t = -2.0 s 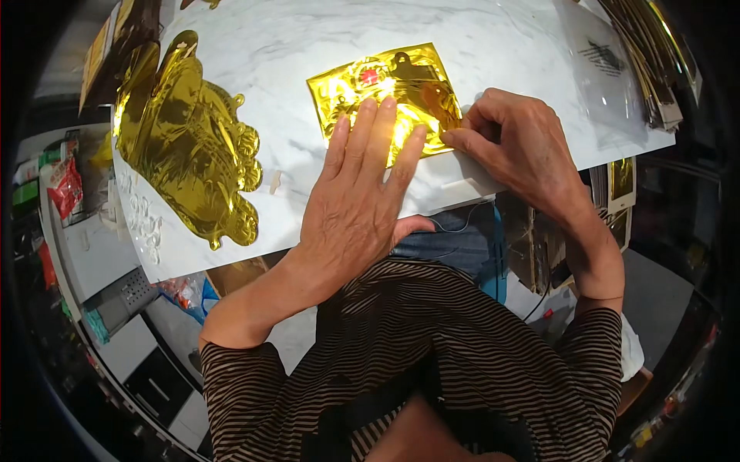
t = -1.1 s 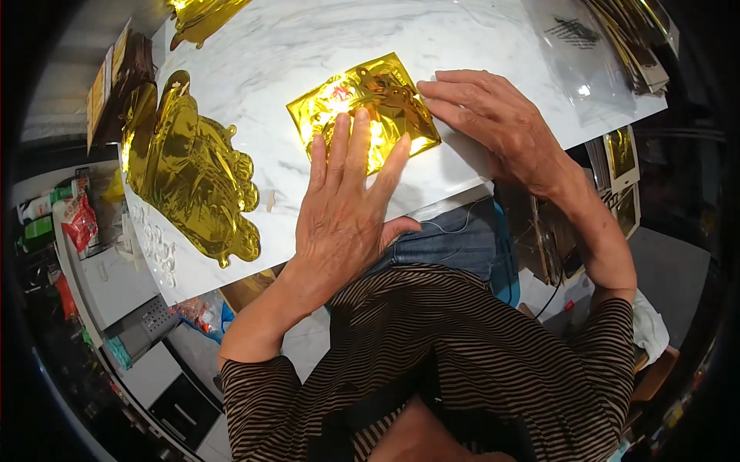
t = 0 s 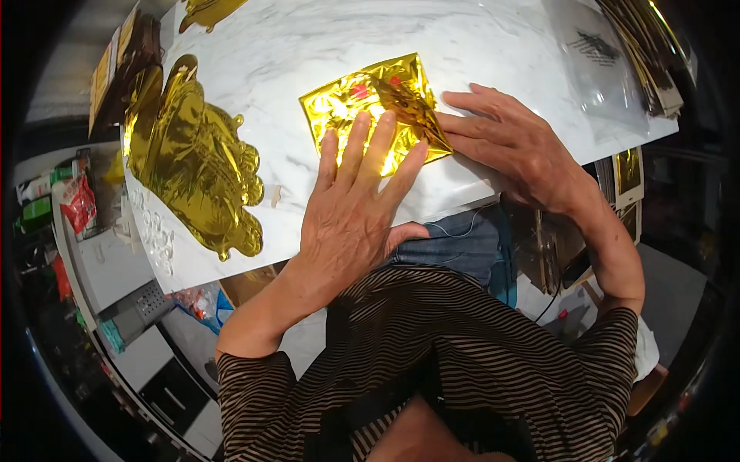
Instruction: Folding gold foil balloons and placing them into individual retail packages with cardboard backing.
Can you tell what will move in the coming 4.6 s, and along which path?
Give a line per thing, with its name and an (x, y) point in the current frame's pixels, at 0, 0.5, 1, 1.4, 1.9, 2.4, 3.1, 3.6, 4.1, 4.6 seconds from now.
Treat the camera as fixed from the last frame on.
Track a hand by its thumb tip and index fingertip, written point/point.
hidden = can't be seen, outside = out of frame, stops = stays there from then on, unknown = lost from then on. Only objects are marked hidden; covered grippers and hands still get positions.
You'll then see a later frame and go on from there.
folded gold foil balloon: (376, 114) (376, 114) (376, 114) (376, 114) (376, 114) (370, 108) (418, 180) (433, 156) (438, 167) (439, 174)
left hand: (425, 233)/(421, 146) (426, 229)/(423, 143) (431, 225)/(427, 139) (431, 216)/(406, 126) (428, 212)/(406, 124) (419, 185)/(404, 123) (408, 181)/(391, 183) (395, 157)/(411, 157) (404, 179)/(389, 140) (399, 239)/(415, 171)
right hand: (484, 160)/(450, 136) (466, 172)/(435, 138) (462, 156)/(445, 132) (482, 174)/(454, 137) (466, 164)/(441, 146) (441, 135)/(439, 130) (427, 114)/(448, 119) (488, 176)/(442, 156) (447, 176)/(439, 150) (452, 176)/(439, 150)

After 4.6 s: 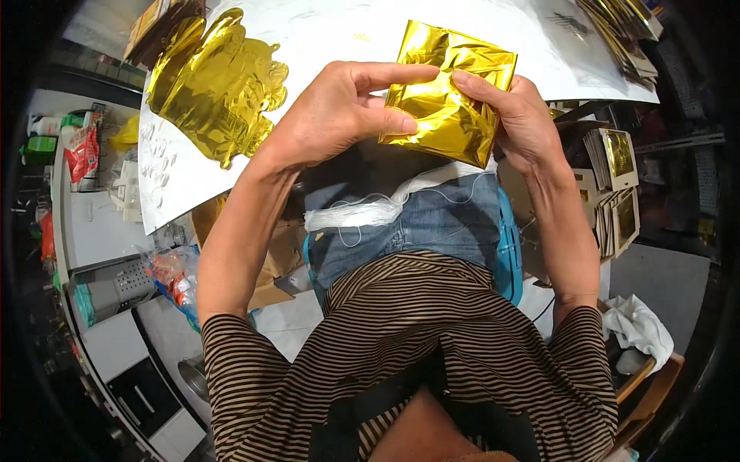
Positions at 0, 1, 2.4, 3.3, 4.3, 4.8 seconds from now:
folded gold foil balloon: (447, 92) (390, 81) (407, 76) (408, 82) (412, 79) (566, 66)
cardboard backing card: (150, 20) (150, 20) (171, 14) (173, 19) outside (394, 62)
left hand: (414, 133)/(427, 79) (350, 167)/(381, 114) (131, 49)/(124, 55) (125, 57)/(122, 60) (114, 23)/(115, 22) (329, 55)/(347, 43)
right hand: (460, 76)/(447, 75) (400, 69)/(398, 71) (424, 77)/(429, 70) (424, 83)/(430, 78) (429, 74)/(431, 68) (580, 67)/(568, 55)

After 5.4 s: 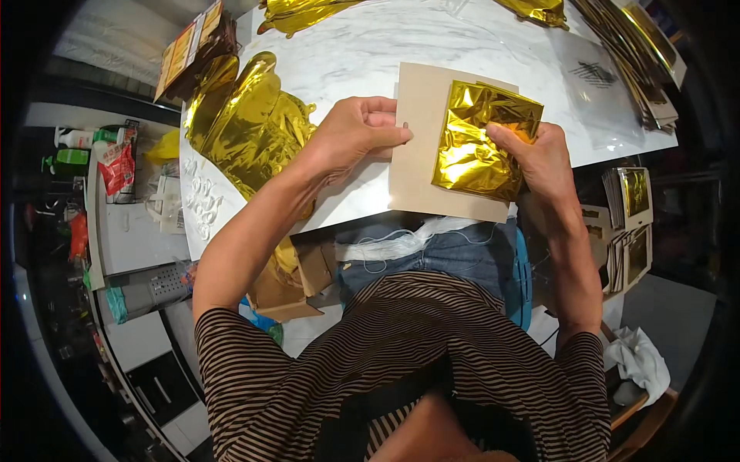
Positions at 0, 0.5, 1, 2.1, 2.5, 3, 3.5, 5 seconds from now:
folded gold foil balloon: (486, 140) (514, 135) (526, 133) (532, 131) (553, 137) (527, 115) (463, 115) (471, 140)
cardboard backing card: (453, 141) (447, 128) (447, 128) (447, 128) (447, 128) (447, 128) (448, 123) (464, 135)
small white string coil: hidden hidden (206, 231) (280, 137) (446, 118) (443, 115) hidden hidden
left hand: (411, 131)/(405, 111) (360, 96)/(356, 85) (195, 219)/(194, 217) (266, 141)/(272, 135) (426, 136)/(439, 122) (373, 103)/(376, 94) (417, 91)/(402, 102) (465, 131)/(450, 111)
right hand: (492, 128)/(490, 131) (525, 130)/(526, 124) (543, 121)/(538, 116) (548, 125)/(549, 120) (567, 136)/(563, 127) (535, 106)/(530, 99) (465, 102)/(471, 108) (494, 103)/(496, 86)

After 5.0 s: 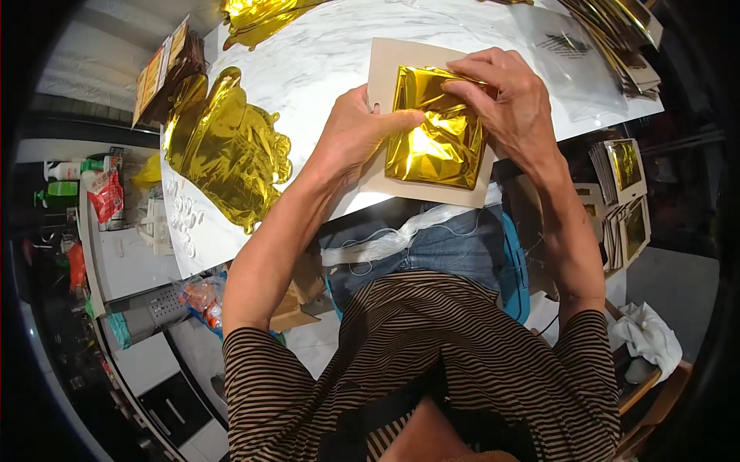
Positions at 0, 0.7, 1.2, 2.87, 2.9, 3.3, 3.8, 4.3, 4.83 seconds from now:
folded gold foil balloon: (437, 127) (438, 135) (439, 141) (485, 159) (486, 160) (490, 160) (487, 171) (488, 165) (514, 179)
cardboard backing card: (428, 122) (430, 129) (430, 134) (479, 153) (480, 153) (485, 155) (481, 164) (482, 158) (507, 169)
left hand: (429, 118)/(414, 100) (428, 126)/(412, 104) (431, 129)/(413, 106) (465, 143)/(452, 122) (467, 144)/(454, 122) (465, 173)/(446, 131) (466, 150)/(442, 114) (466, 115)/(448, 85) (452, 4)/outside
right hand: (457, 85)/(457, 67) (451, 82)/(451, 80) (446, 82)/(444, 83) (495, 169)/(487, 148) (493, 171)/(488, 149) (497, 174)/(494, 150) (498, 172)/(493, 153) (499, 166)/(493, 150) (524, 185)/(521, 160)

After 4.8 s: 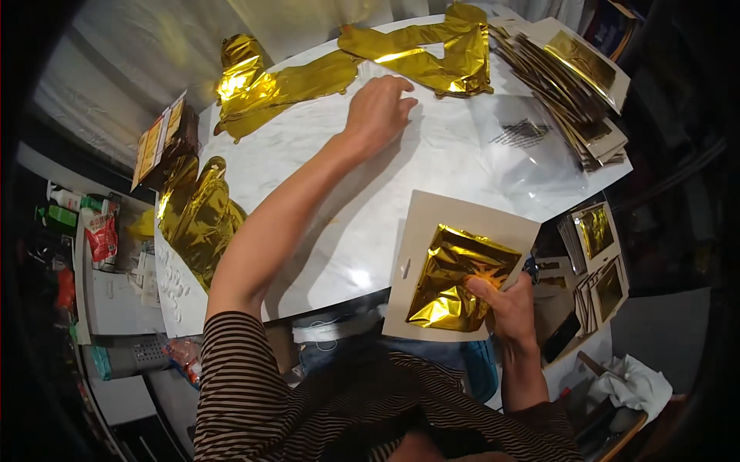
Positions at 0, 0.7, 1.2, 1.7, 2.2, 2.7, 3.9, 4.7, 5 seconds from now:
folded gold foil balloon: (461, 278) (479, 300) (483, 305) (482, 308) (521, 288) (503, 240) (487, 271) (474, 275) (463, 277)
cardboard backing card: (458, 268) (475, 290) (478, 295) (479, 298) (522, 277) (509, 232) (485, 265) (474, 272) (458, 274)
clear plastic bag with printed warning: (526, 141) (526, 141) (526, 141) (532, 139) (463, 156) (382, 218) (406, 216) (402, 209) (389, 207)
left hand: (416, 106)/(411, 93) (520, 165)/(514, 157) (528, 165)/(527, 158) (534, 161)/(531, 162) (455, 176)/(458, 172) (412, 237)/(416, 208) (454, 258)/(453, 248) (437, 276)/(438, 268) (433, 261)/(435, 249)
right hand: (470, 284)/(471, 259) (487, 300)/(489, 282) (492, 306)/(492, 286) (491, 310)/(491, 290) (530, 296)/(532, 283) (512, 251)/(517, 242) (486, 279)/(494, 262) (472, 281)/(479, 265) (468, 285)/(463, 272)

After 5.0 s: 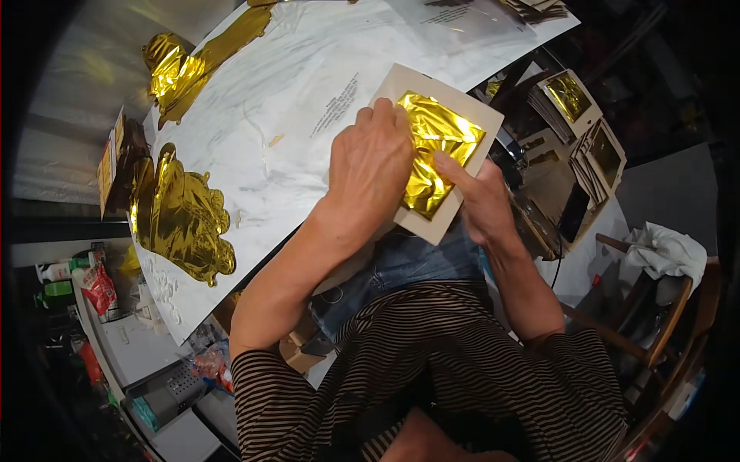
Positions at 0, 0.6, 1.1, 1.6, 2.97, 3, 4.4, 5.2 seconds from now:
folded gold foil balloon: (435, 151) (423, 151) (424, 141) (411, 147) (384, 154) (385, 156) (348, 170) (350, 178)
cardboard backing card: (429, 150) (410, 150) (418, 139) (410, 141) (383, 153) (385, 155) (350, 171) (349, 177)
clear plastic bag with printed warning: (327, 106) (339, 96) (360, 81) (358, 83) (364, 133) (364, 134) (343, 165) (345, 175)
left hand: (394, 142)/(392, 130) (390, 143)/(393, 128) (388, 137)/(389, 121) (412, 123)/(416, 97) (358, 154)/(382, 127) (360, 154)/(384, 127) (364, 213)/(382, 199) (377, 241)/(405, 243)
right hand: (443, 156)/(434, 150) (441, 176)/(435, 192) (441, 170)/(431, 185) (437, 174)/(430, 198) (431, 180)/(421, 166) (429, 180)/(421, 165) (399, 206)/(398, 206) (414, 196)/(410, 215)

